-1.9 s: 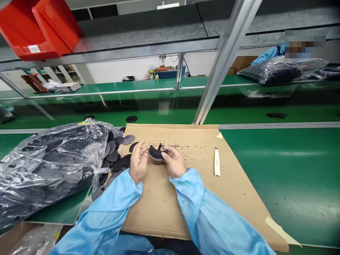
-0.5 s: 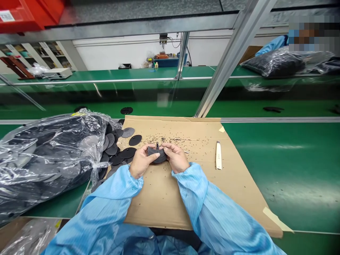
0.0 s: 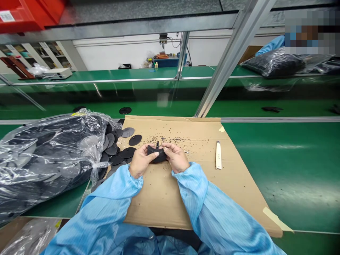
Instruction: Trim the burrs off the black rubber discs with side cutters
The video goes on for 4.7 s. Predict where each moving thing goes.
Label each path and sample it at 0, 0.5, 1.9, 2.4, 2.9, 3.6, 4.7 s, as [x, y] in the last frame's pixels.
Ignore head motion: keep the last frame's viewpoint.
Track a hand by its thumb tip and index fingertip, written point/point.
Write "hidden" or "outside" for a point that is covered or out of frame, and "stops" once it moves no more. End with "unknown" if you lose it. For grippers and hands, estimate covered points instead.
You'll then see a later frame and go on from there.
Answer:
curved black rubber part with stem: [157, 154] [153, 153] [129, 229] [127, 227] [131, 225] [134, 222] [133, 223]
white utility knife: [218, 156] [218, 156] [218, 156] [218, 156] [219, 157] [149, 209] [129, 236]
left hand: [158, 153]/[154, 146] [153, 149]/[154, 144] [131, 227]/[136, 219] [125, 233]/[126, 226] [128, 233]/[129, 225] [130, 231]/[132, 229] [131, 230]/[133, 228]
right hand: [163, 148]/[163, 145] [160, 151]/[159, 147] [172, 157]/[172, 153] [187, 155]/[188, 149] [219, 155]/[220, 153] [150, 192]/[157, 210] [125, 226]/[137, 243]

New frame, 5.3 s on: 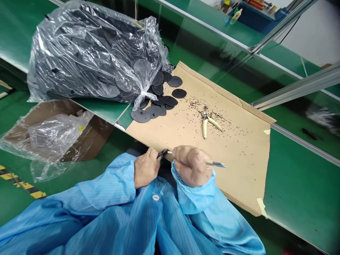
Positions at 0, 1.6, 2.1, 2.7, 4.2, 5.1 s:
curved black rubber part with stem: [162, 154] [164, 153] [221, 111] [213, 113] [210, 126] [211, 116]
white utility knife: [197, 159] hidden [263, 125] stops
left hand: [159, 157]/[159, 156] [164, 153]/[163, 154] [209, 113]/[224, 112] [206, 107]/[203, 105] [212, 124]/[204, 127] [215, 116]/[206, 113]

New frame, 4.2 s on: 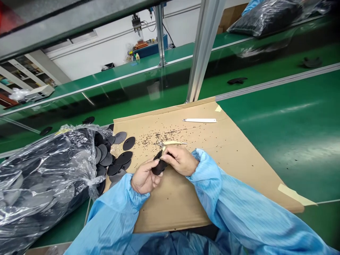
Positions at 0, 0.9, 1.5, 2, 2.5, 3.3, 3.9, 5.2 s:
curved black rubber part with stem: [159, 164] [153, 154] [164, 159] [160, 155] [159, 154] [160, 164] [163, 159] [166, 168]
left hand: [159, 161]/[160, 164] [155, 154]/[151, 151] [154, 152]/[155, 150] [153, 152]/[153, 150] [153, 151]/[152, 150] [157, 161]/[158, 159] [161, 156]/[161, 156] [164, 164]/[166, 167]
right hand: [160, 157]/[164, 160] [164, 148]/[160, 145] [165, 146]/[160, 144] [164, 147]/[162, 142] [163, 150]/[160, 144] [160, 152]/[165, 162] [167, 149]/[169, 159] [163, 146]/[167, 158]

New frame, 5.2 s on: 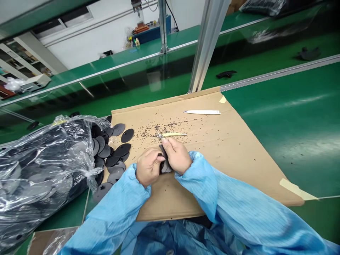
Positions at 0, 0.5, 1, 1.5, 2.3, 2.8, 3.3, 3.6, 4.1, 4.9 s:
curved black rubber part with stem: [164, 161] [162, 162] [163, 158] [150, 148] [142, 143] [141, 144] [142, 143] [144, 143] [143, 140] [147, 140]
yellow-handled side cutters: [168, 135] [168, 135] [168, 135] [168, 135] [170, 140] [173, 133] [160, 153] [166, 147] [165, 152] [164, 144]
left hand: [162, 156]/[164, 159] [160, 150]/[160, 159] [158, 151]/[163, 156] [153, 147]/[157, 143] [138, 140]/[140, 143] [136, 139]/[140, 142] [140, 140]/[145, 137] [142, 141]/[145, 136] [139, 139]/[144, 139] [146, 142]/[148, 144]
right hand: [162, 138]/[166, 150] [164, 142]/[160, 144] [165, 140]/[161, 142] [158, 150]/[159, 137] [167, 149]/[166, 135] [168, 140]/[165, 130] [153, 162]/[149, 147] [158, 153]/[156, 139] [158, 156]/[154, 142] [165, 147]/[160, 137]

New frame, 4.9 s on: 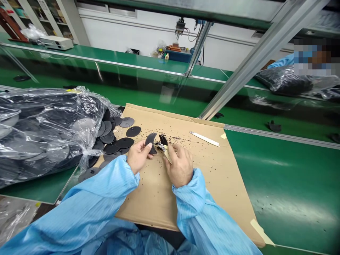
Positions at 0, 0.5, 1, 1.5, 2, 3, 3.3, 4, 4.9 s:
curved black rubber part with stem: [155, 142] [154, 142] [150, 140] [152, 146] [154, 148] hidden outside hidden hidden
yellow-handled side cutters: [166, 152] [167, 153] [175, 149] [191, 152] stops
left hand: [154, 143]/[153, 146] [153, 143]/[152, 146] [154, 147]/[152, 141] [160, 152]/[157, 143] [161, 155]/[157, 144] unknown
right hand: [168, 155]/[167, 144] [167, 155]/[168, 144] [172, 151]/[176, 141] [162, 158]/[154, 146] [166, 159]/[158, 153] [166, 153]/[164, 149] unknown

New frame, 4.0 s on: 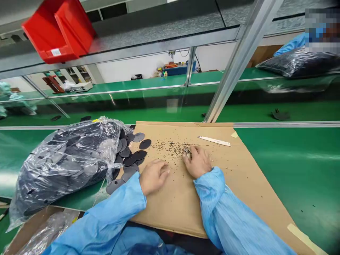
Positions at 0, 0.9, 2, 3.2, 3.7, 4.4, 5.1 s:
curved black rubber part with stem: [204, 115] [204, 115] hidden [127, 145] [129, 147] [124, 155] [139, 149]
flat black rubber disc: [145, 144] [145, 144] [145, 144] hidden hidden hidden [167, 154]
left hand: [168, 170]/[169, 166] [152, 153]/[149, 146] [153, 150]/[154, 145] [143, 143]/[146, 143] [149, 146]/[151, 145] [154, 155]/[156, 152] [159, 154]/[160, 149]
right hand: [185, 153]/[188, 146] [183, 145]/[184, 137] unknown

